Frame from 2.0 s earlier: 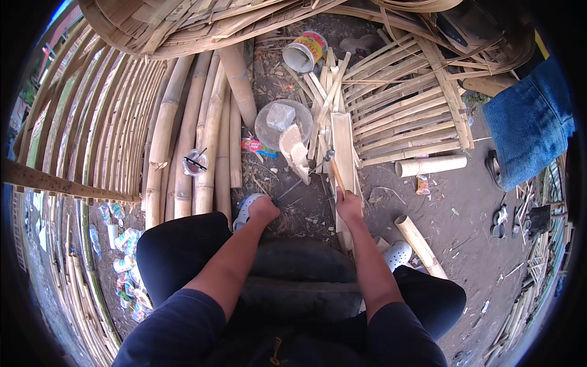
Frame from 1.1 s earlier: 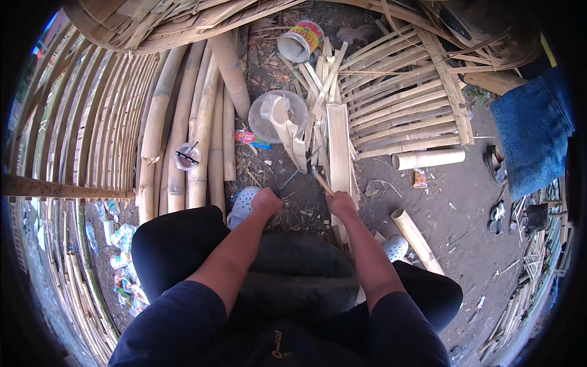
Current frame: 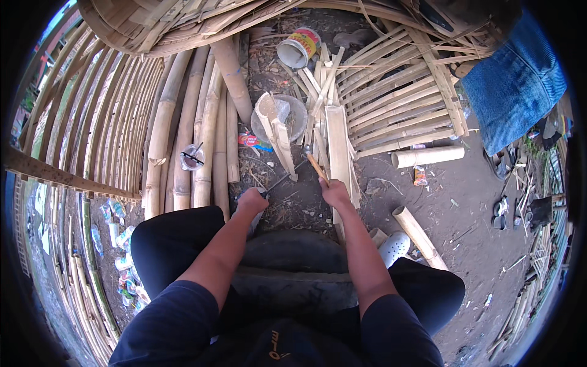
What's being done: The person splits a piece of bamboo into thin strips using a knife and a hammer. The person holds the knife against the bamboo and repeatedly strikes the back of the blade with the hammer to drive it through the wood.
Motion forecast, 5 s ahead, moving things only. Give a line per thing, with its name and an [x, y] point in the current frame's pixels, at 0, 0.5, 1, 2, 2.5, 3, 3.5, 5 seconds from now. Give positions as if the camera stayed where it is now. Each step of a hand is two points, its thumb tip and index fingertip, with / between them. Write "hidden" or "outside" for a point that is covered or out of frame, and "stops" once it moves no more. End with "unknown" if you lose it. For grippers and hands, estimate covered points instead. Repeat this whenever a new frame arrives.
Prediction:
hammer with wooden handle: [317, 169] [314, 171] [321, 158] [313, 152] [314, 142] [314, 153] [294, 144] [388, 208]
wide split bamboo section: [276, 134] [288, 126] [288, 126] [264, 141] [261, 151] [259, 152] [263, 147] [298, 123]
right hand: [320, 179]/[327, 189] [316, 181]/[323, 191] [321, 176]/[326, 183] [312, 167]/[317, 178] [312, 158]/[316, 170] [310, 169]/[316, 179] [279, 176]/[291, 169] [377, 201]/[380, 207]

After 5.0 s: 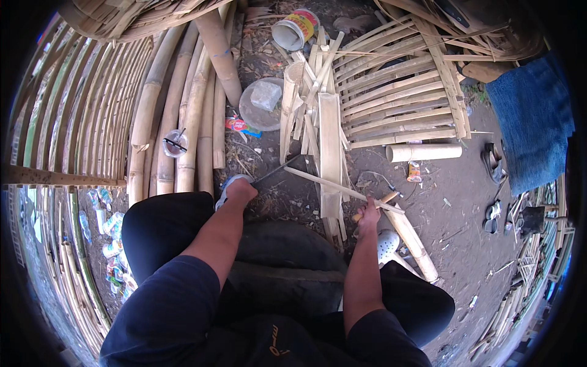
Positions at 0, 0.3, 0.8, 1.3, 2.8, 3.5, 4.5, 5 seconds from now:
long knife with dark handle: [272, 172] [272, 172] [273, 169] [270, 170] [267, 116] [285, 124] [286, 154] [285, 145]
hammer with wooden handle: [379, 203] [378, 207] [348, 131] [360, 132] [440, 154] [479, 173] [477, 177] [486, 180]
wide split bamboo section: [290, 108] [283, 109] [250, 122] [220, 165] [225, 204] [238, 193] [245, 190] [247, 186]
thin bamboo strip: [343, 189] [339, 189] [328, 159] [338, 155] [394, 144] [417, 171] [418, 176] [429, 176]
left hand: [252, 192]/[245, 188] [252, 192]/[243, 188] [252, 191]/[244, 187] [250, 191]/[243, 187] [226, 147]/[216, 148] [251, 173]/[244, 142] [248, 193]/[239, 177] [248, 186]/[240, 168]
right hand: [368, 195]/[370, 201] [365, 197]/[367, 202] [325, 152]/[330, 158] [341, 148]/[344, 152] [431, 141]/[439, 139] [469, 170]/[468, 176] [473, 175]/[472, 182] [484, 176]/[484, 180]

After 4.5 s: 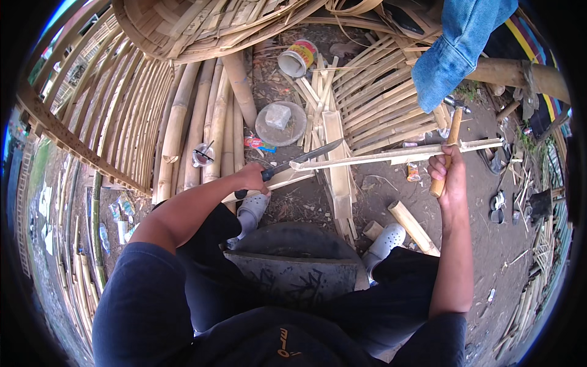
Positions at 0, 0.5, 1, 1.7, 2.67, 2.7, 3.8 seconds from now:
long knife with dark handle: [298, 161] [297, 154] [300, 163] [321, 195] [321, 191] [321, 191] [334, 225]
hammer with wooden handle: [449, 147] [463, 152] [482, 168] [453, 172] [403, 156] [403, 156] [356, 147]
wide split bamboo section: [268, 183] [268, 181] [242, 174] [256, 169] [255, 164] [254, 165] [324, 144]
thin bamboo strip: [400, 154] [412, 156] [452, 146] [434, 160] [336, 114] [336, 114] hidden
left hand: [267, 195]/[259, 183] [267, 189]/[259, 176] [258, 182]/[257, 173] [274, 189]/[279, 181] [273, 185]/[279, 175] [273, 185]/[279, 175] [319, 200]/[320, 198]
right hand: [445, 145]/[446, 152] [460, 149]/[461, 152] [482, 159]/[483, 165] [450, 162]/[452, 162] [392, 149]/[392, 149] [392, 151]/[392, 150] [340, 159]/[348, 167]

